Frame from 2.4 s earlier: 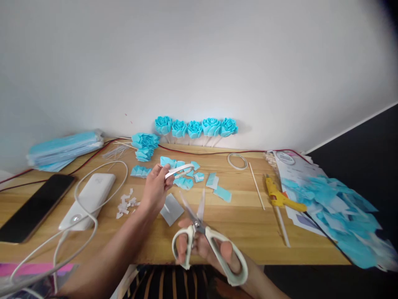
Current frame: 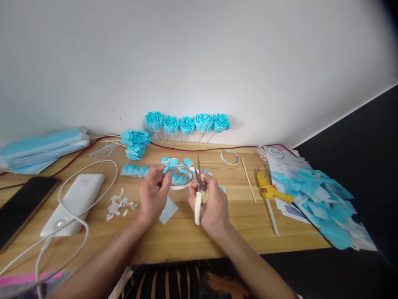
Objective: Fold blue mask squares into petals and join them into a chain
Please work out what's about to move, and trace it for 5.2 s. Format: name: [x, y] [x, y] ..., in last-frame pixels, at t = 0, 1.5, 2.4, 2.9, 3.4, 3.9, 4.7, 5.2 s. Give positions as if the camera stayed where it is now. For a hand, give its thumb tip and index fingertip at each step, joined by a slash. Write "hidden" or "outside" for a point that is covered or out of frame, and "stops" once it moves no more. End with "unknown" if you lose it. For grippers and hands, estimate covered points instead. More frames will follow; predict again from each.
white-handled scissors: [200, 191] [195, 205] [196, 206] [187, 220] [239, 203] stops
thin white tape roll: [178, 177] [177, 173] [178, 175] [177, 178] [173, 172] [174, 176] [185, 187] [186, 198]
left hand: [171, 174]/[166, 171] [169, 163]/[164, 169] [169, 163]/[166, 169] [168, 165]/[164, 168] [168, 164]/[161, 168] [171, 166]/[164, 173] [178, 170]/[174, 178] [180, 172]/[178, 175]
right hand: [193, 189]/[194, 178] [202, 202]/[177, 209] [200, 206]/[180, 211] [172, 234]/[171, 215] [231, 206]/[232, 197] [245, 196]/[247, 211] unknown

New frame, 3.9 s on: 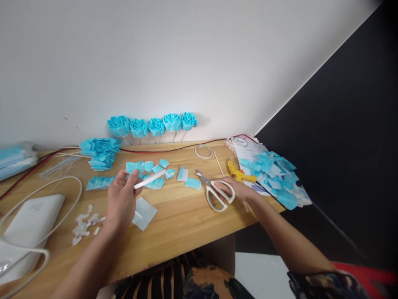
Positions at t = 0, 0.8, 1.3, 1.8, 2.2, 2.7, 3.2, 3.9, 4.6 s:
thin white tape roll: [150, 179] [164, 187] [166, 198] [207, 152] stops
folded blue mask petal: hidden [145, 170] [151, 171] [144, 170] [145, 170] [148, 176] [141, 179] [136, 177] [137, 178]
left hand: [140, 169]/[134, 177] [148, 172]/[146, 181] [151, 173]/[150, 177] [148, 172]/[146, 174] [149, 174]/[146, 176] [152, 179]/[149, 184] [143, 181]/[141, 185] [138, 179]/[137, 184] [139, 179]/[138, 183]

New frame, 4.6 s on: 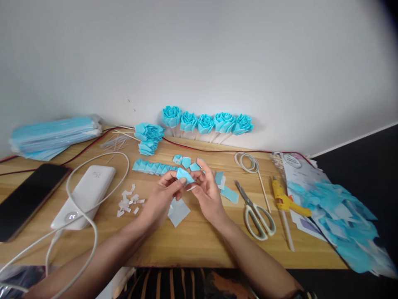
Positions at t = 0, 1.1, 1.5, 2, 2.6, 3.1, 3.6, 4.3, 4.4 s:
folded blue mask petal: [185, 176] [187, 181] [187, 180] [183, 179] [184, 179] [186, 180] [191, 181] [193, 175] [192, 177]
left hand: [187, 178]/[184, 181] [188, 179]/[185, 187] [189, 183]/[183, 191] [186, 178]/[179, 188] [188, 181]/[180, 189] [188, 181]/[181, 188] [190, 180]/[188, 188] stops
right hand: [193, 184]/[198, 160] [191, 183]/[196, 162] [191, 184]/[195, 162] [200, 178]/[198, 174] [194, 185]/[188, 185] [201, 184]/[194, 178] [197, 184]/[196, 167] [195, 183]/[194, 163] [195, 183]/[193, 164]

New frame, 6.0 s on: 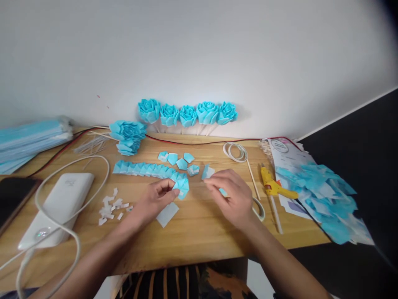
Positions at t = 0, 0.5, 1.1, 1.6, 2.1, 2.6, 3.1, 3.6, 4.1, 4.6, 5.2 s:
left hand: [181, 189]/[173, 196] [180, 190]/[172, 199] [180, 191]/[169, 206] [182, 191]/[172, 205] [181, 191]/[172, 205] [179, 186]/[166, 202] [179, 188]/[168, 202] [178, 185]/[167, 201] [181, 187]/[170, 202] [181, 190]/[179, 194] [182, 187]/[179, 189]
right hand: [212, 184]/[206, 184] [192, 189]/[186, 190] [193, 189]/[185, 192] [192, 192]/[184, 194] [192, 192]/[183, 194] [193, 187]/[187, 188] [190, 188]/[183, 189] [190, 191]/[179, 188] [189, 186]/[185, 169] [186, 191]/[182, 171] [189, 184]/[185, 168]

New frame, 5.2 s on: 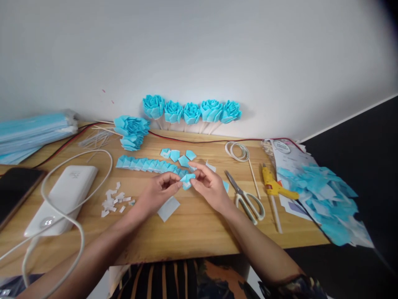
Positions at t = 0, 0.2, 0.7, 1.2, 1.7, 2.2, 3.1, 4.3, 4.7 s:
white-handled scissors: [243, 197] [243, 197] [243, 197] [243, 197] [243, 197] [243, 197] [243, 197] [247, 179] [249, 180]
folded blue mask petal: [187, 180] [186, 181] [187, 181] [184, 181] [186, 180] [210, 152] [201, 153] stops
blue and white mask square: [211, 167] [211, 167] [211, 167] [211, 167] [211, 167] [211, 167] [207, 174] [202, 197] [202, 197]
left hand: [183, 183]/[180, 185] [181, 183]/[177, 186] [181, 182]/[178, 187] [182, 184]/[178, 187] [181, 181]/[179, 185] [177, 179]/[178, 184] [175, 177]/[177, 182] [172, 172]/[174, 178] [172, 171]/[174, 177]
right hand: [191, 180]/[187, 165] [195, 175]/[188, 165] [196, 173]/[189, 164] [189, 182]/[185, 166] [193, 177]/[190, 165] [219, 149]/[214, 147] [213, 167]/[209, 166] [246, 181]/[243, 169] [219, 181]/[218, 172]

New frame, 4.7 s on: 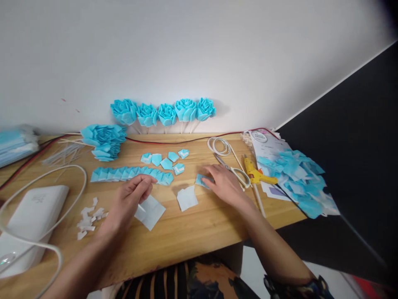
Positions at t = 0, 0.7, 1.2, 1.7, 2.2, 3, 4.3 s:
blue and white mask square: [187, 198] [180, 198] [169, 190] [169, 181] [153, 182] [159, 179] [164, 175]
left hand: [151, 177]/[155, 183] [155, 181]/[160, 185] [161, 188]/[159, 188] [157, 181]/[157, 186] [151, 179]/[156, 185] [154, 180]/[159, 187] [156, 183]/[153, 189]
right hand: [203, 179]/[202, 170] [177, 190]/[172, 192] [169, 183]/[164, 166] [173, 181]/[170, 159] [179, 180]/[168, 170] [168, 185]/[165, 187] [172, 181]/[169, 161]

